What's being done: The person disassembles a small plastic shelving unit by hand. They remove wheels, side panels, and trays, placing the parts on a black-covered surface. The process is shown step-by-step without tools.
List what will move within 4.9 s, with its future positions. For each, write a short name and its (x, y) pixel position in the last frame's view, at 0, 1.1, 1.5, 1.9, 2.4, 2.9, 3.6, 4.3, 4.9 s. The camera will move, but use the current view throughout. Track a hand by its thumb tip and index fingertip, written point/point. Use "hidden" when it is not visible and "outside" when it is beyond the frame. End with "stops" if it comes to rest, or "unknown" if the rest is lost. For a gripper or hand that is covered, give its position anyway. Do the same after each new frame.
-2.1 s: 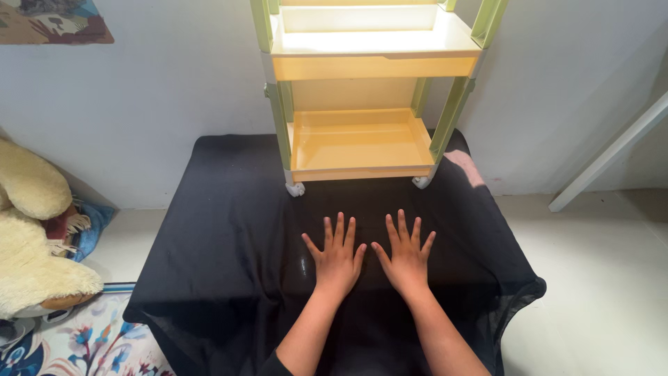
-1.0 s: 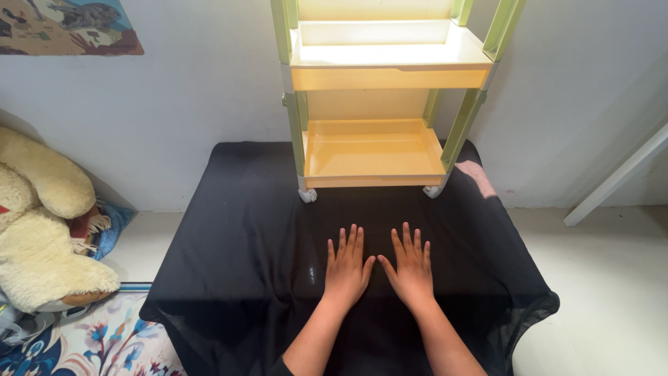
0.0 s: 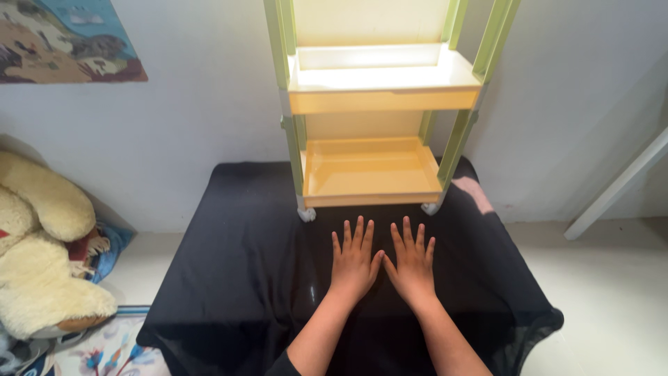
green and yellow plastic shelving cart: (378, 96) (378, 96) (378, 96) (374, 98) (372, 98) (374, 91) (362, 103) (355, 98) (392, 101)
white caster wheel with cream plug: (306, 214) hidden hidden hidden hidden hidden (325, 310) (324, 303) (344, 298)
white caster wheel with cream plug: hidden hidden hidden hidden hidden hidden hidden (292, 259) (312, 252)
left hand: (383, 253)/(369, 223) (352, 140)/(377, 99) (356, 123)/(381, 90) (353, 119)/(383, 91) (349, 114)/(378, 85) (359, 109)/(398, 70) (369, 110)/(414, 61) (381, 128)/(408, 70) (307, 174)/(380, 147)
right hand: (381, 256)/(395, 225) (388, 150)/(395, 110) (393, 132)/(388, 105) (405, 120)/(391, 94) (389, 128)/(397, 94) (411, 121)/(405, 78) (380, 189)/(427, 148) (305, 274)/(319, 224) (334, 267)/(348, 215)

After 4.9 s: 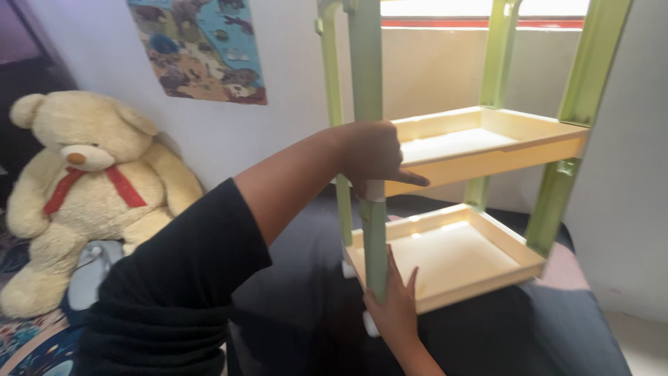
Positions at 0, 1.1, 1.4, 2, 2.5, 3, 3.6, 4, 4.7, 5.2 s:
green and yellow plastic shelving cart: (454, 151) (409, 152) (380, 159) (358, 191) (376, 208) (378, 207) (383, 208) (380, 201) (376, 200) (383, 203)
white caster wheel with cream plug: (371, 324) (481, 347) (492, 329) (506, 303) (541, 275) (574, 248) (593, 278) (579, 273) (554, 263) (564, 277)
white caster wheel with cream plug: (349, 268) (417, 316) (425, 320) (456, 328) (514, 324) (532, 311) (532, 341) (526, 332) (515, 325) (521, 337)
left hand: (357, 196)/(427, 184) (375, 219)/(429, 155) (369, 225)/(397, 163) (358, 237)/(365, 184) (389, 265)/(383, 214) (389, 264)/(383, 218) (401, 272)/(402, 222) (396, 271)/(397, 222) (404, 256)/(386, 217) (395, 245)/(384, 219)
right hand: (368, 293)/(391, 245) (453, 300)/(455, 279) (453, 290)/(452, 271) (454, 280)/(452, 252) (488, 282)/(481, 259) (492, 274)/(482, 252) (511, 297)/(500, 270) (492, 289)/(481, 251) (400, 265)/(429, 235) (402, 267)/(431, 242)

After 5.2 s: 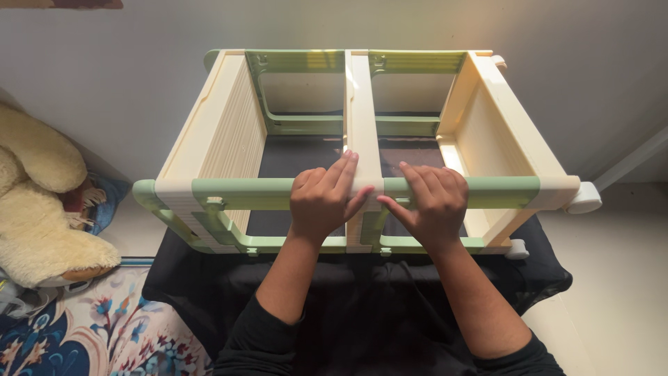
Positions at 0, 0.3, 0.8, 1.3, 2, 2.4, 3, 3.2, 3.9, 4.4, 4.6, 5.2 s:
green and yellow plastic shelving cart: (360, 141) (358, 154) (358, 154) (358, 154) (358, 154) (358, 154) (358, 154) (358, 154) (358, 154) (358, 154) (361, 156) (354, 163)
black table cloth: (355, 266) (355, 266) (355, 266) (355, 266) (382, 278) (380, 281) (360, 267) (360, 267) (360, 267) (360, 272) (376, 275) (395, 284)
left hand: (372, 182)/(353, 154) (352, 188)/(338, 163) (371, 284)/(376, 262) (361, 293)/(362, 277) (189, 286)/(173, 289) (138, 322)/(140, 328) (370, 299)/(374, 283) (433, 287)/(442, 274) (454, 278)/(455, 272) (473, 237)/(489, 218) (433, 181)/(460, 159) (430, 189)/(454, 169)
right hand: (378, 200)/(406, 167) (418, 216)/(444, 186) (394, 278)/(397, 256) (411, 282)/(409, 272) (306, 297)/(294, 284) (295, 294)/(283, 279) (398, 277)/(405, 255) (503, 267)/(514, 254) (548, 271)/(552, 268) (553, 281)/(558, 267) (569, 281)/(568, 277) (548, 271)/(561, 252)

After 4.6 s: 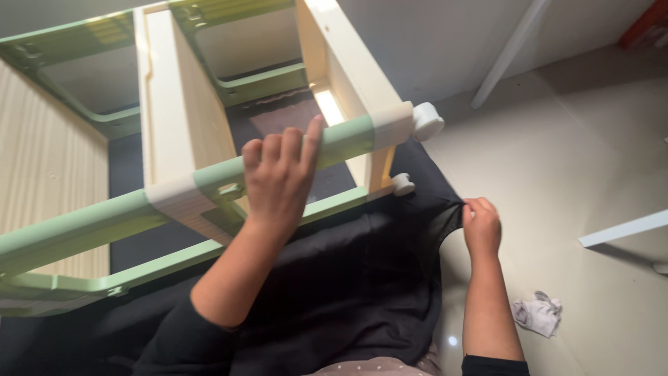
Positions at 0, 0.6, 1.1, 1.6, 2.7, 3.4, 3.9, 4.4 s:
green and yellow plastic shelving cart: (177, 146) (171, 157) (152, 138) (154, 142) (151, 145) (151, 136) (148, 146) (156, 143)
white caster wheel with cream plug: (425, 121) (425, 121) (425, 121) (402, 139) (399, 138) (454, 107) (409, 136) (420, 157)
black table cloth: (277, 266) (288, 274) (251, 266) stops
left hand: (301, 150)/(317, 118) (296, 159)/(310, 132) (387, 159)/(374, 100) (369, 146)/(352, 117) (373, 155)/(365, 121) (371, 162)/(372, 118) (371, 156)/(370, 110) (375, 185)/(373, 156)
right hand: (468, 206)/(467, 202) (445, 205)/(452, 183) (386, 156)/(402, 109) (382, 160)/(388, 128) (385, 153)/(385, 130) (440, 127)/(449, 84) (399, 155)/(409, 103) (424, 170)/(410, 118)

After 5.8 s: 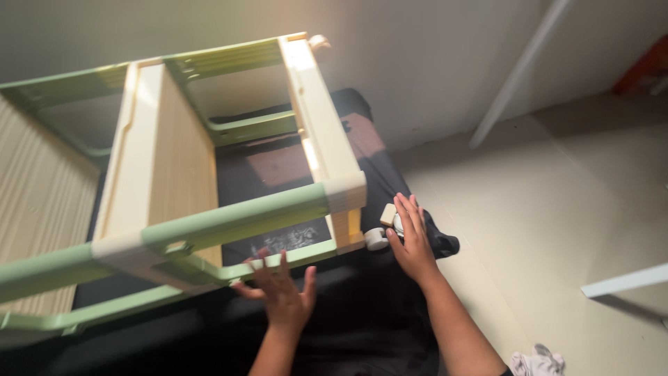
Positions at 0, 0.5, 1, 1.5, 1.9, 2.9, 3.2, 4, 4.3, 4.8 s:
green and yellow plastic shelving cart: (146, 188) (123, 184) (129, 189) (156, 183) (163, 178) (152, 179) (149, 187) (136, 193) (136, 193) (126, 197)
white caster wheel with cream plug: (375, 239) (372, 240) (370, 254) (359, 249) (359, 246) (386, 238) (384, 225) (393, 242) stops
left hand: (314, 268)/(282, 251) (275, 273)/(264, 253) (327, 277)/(298, 253) (352, 263)/(347, 237) (345, 252)/(348, 234) (345, 249)/(345, 227) (345, 249)/(348, 230) (354, 265)/(339, 244) (328, 236)/(323, 189) (309, 247)/(307, 197)
right hand: (384, 230)/(395, 197) (324, 237)/(350, 201) (317, 266)/(354, 227) (353, 268)/(361, 225) (356, 261)/(349, 240) (382, 250)/(380, 230) (379, 240)/(385, 226) (366, 243)/(373, 213) (336, 230)/(354, 185) (340, 236)/(354, 197)

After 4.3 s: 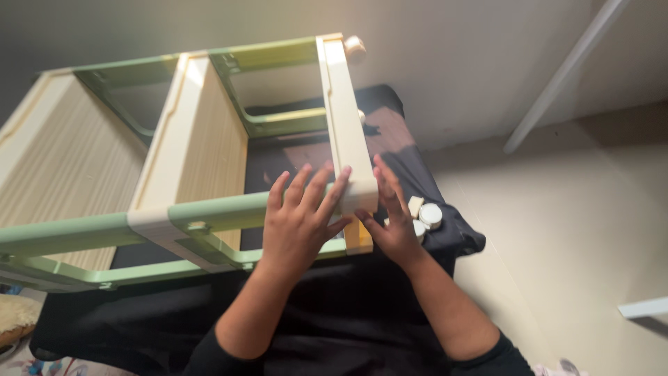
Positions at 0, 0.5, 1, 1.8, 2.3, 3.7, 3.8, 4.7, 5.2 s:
green and yellow plastic shelving cart: (177, 167) (169, 170) (162, 174) (154, 170) (172, 173) (113, 159) (107, 162) (105, 165) (118, 170)
left hand: (348, 219)/(345, 172) (328, 226)/(329, 178) (332, 230)/(318, 181) (336, 220)/(315, 195) (338, 232)/(328, 205) (326, 236)/(331, 206) (325, 231)/(333, 203) (298, 207)/(337, 198) (303, 215)/(336, 205)
right hand: (356, 214)/(375, 171) (359, 219)/(374, 182) (330, 230)/(332, 199) (366, 197)/(367, 183) (370, 233)/(392, 207) (343, 236)/(333, 203) (346, 232)/(335, 202) (350, 229)/(330, 187) (366, 232)/(371, 174)

